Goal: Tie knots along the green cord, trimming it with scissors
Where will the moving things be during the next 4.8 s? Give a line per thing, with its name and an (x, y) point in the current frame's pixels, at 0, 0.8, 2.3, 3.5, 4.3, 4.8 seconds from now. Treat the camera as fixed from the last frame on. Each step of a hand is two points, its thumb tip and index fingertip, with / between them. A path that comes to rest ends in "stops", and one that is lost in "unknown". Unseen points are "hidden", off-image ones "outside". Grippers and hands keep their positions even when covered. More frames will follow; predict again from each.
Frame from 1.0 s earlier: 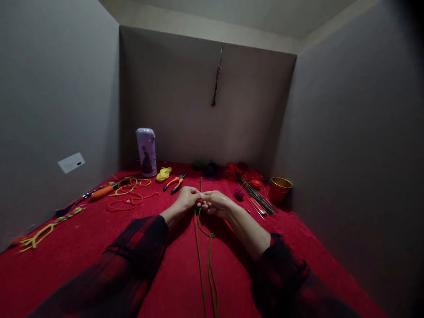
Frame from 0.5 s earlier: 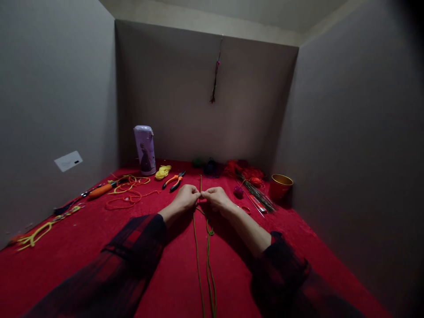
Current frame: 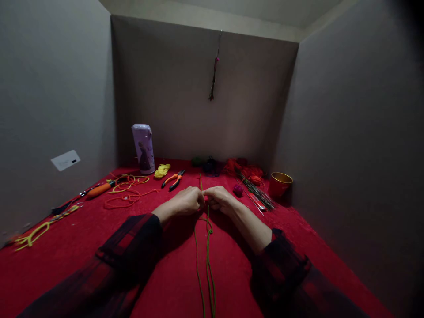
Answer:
green cord: (208, 221) (205, 222) (203, 222) (203, 222) (204, 224) (184, 211)
left hand: (201, 207)/(201, 211) (199, 197)/(201, 198) (204, 193)/(201, 197) (200, 195)/(200, 199) (200, 205)/(198, 209) (161, 201)/(136, 210)
right hand: (204, 191)/(205, 195) (200, 196)/(205, 198) (204, 191)/(202, 197) (203, 198)/(206, 198) (201, 190)/(200, 194) (205, 196)/(214, 195)

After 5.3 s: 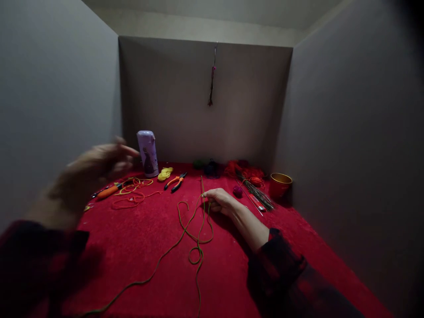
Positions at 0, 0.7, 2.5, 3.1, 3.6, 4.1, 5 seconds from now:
green cord: (199, 231) (202, 224) (201, 228) (196, 219) (204, 228) stops
left hand: (156, 161)/(158, 164) (206, 194)/(202, 198) (203, 197)/(200, 199) (204, 195)/(201, 195) (206, 198)/(205, 200) (203, 200)/(201, 204) (205, 194)/(204, 203)
right hand: (203, 197)/(211, 196) (204, 195)/(209, 197) (205, 197)/(207, 202) (193, 262)/(198, 266) (200, 186)/(201, 197) (202, 195)/(208, 202) (204, 199)/(206, 202)

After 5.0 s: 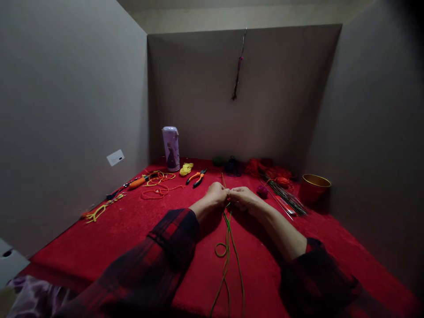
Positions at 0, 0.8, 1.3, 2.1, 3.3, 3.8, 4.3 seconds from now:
green cord: (229, 226) (232, 229) (234, 226) (233, 226) (232, 227) (231, 228) (237, 237)
right hand: (228, 195)/(230, 198) (227, 196)/(230, 203) (230, 182)/(234, 194) (225, 191)/(233, 197) (228, 195)/(233, 196) (227, 195)/(234, 197) (228, 214)/(232, 220)

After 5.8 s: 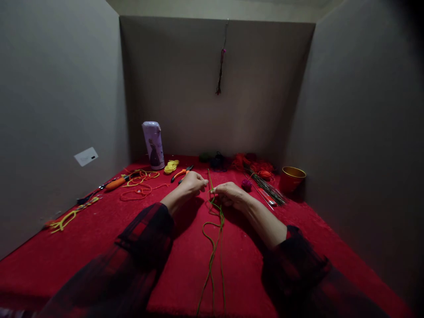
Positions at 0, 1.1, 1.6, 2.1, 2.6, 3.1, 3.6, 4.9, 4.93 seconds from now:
green cord: (221, 223) (217, 234) (208, 222) (207, 221) (212, 224) (213, 225) (209, 230) (210, 222) (211, 222)

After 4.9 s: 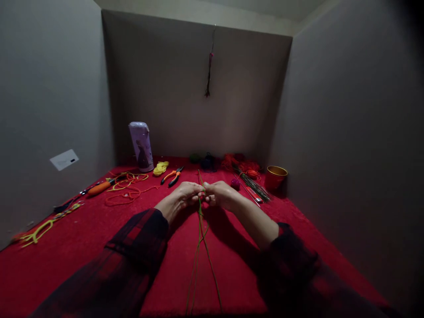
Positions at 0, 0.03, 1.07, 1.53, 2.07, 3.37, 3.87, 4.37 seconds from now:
green cord: (201, 223) (202, 222) (197, 222) (198, 223) (212, 223) (201, 226) (201, 222) (205, 224)
left hand: (204, 190)/(203, 193) (204, 190)/(203, 192) (201, 193)/(200, 197) (202, 201)/(203, 204) (204, 180)/(201, 183) (201, 192)/(198, 192) (201, 195)/(201, 196) (200, 195)/(199, 199)
right hand: (204, 182)/(204, 190) (203, 184)/(202, 190) (202, 193)/(201, 198) unknown

